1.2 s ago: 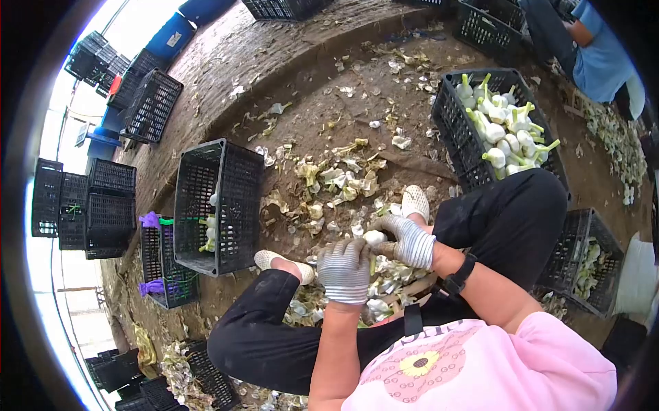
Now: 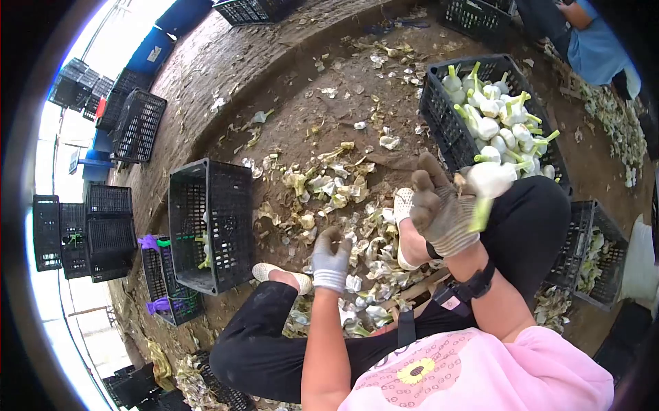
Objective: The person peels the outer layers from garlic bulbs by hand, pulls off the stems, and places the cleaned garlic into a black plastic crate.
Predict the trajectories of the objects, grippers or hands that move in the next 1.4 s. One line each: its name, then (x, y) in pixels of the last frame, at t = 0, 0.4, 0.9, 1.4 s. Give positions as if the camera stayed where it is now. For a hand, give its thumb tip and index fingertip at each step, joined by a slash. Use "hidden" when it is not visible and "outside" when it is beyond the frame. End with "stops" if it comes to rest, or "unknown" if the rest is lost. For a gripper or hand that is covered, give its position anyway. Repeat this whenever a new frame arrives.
peeled white garlic bulb: (489, 182) (510, 152) stops
unpeeled garlic bulb with stem: hidden (338, 194) (355, 218) (359, 255)
left hand: (349, 240)/(339, 230) (348, 204)/(336, 192) (355, 223)/(342, 206) (362, 267)/(349, 247)
right hand: (463, 174)/(423, 171) (373, 212)/(360, 221) (367, 218)/(366, 211) (368, 241)/(361, 240)

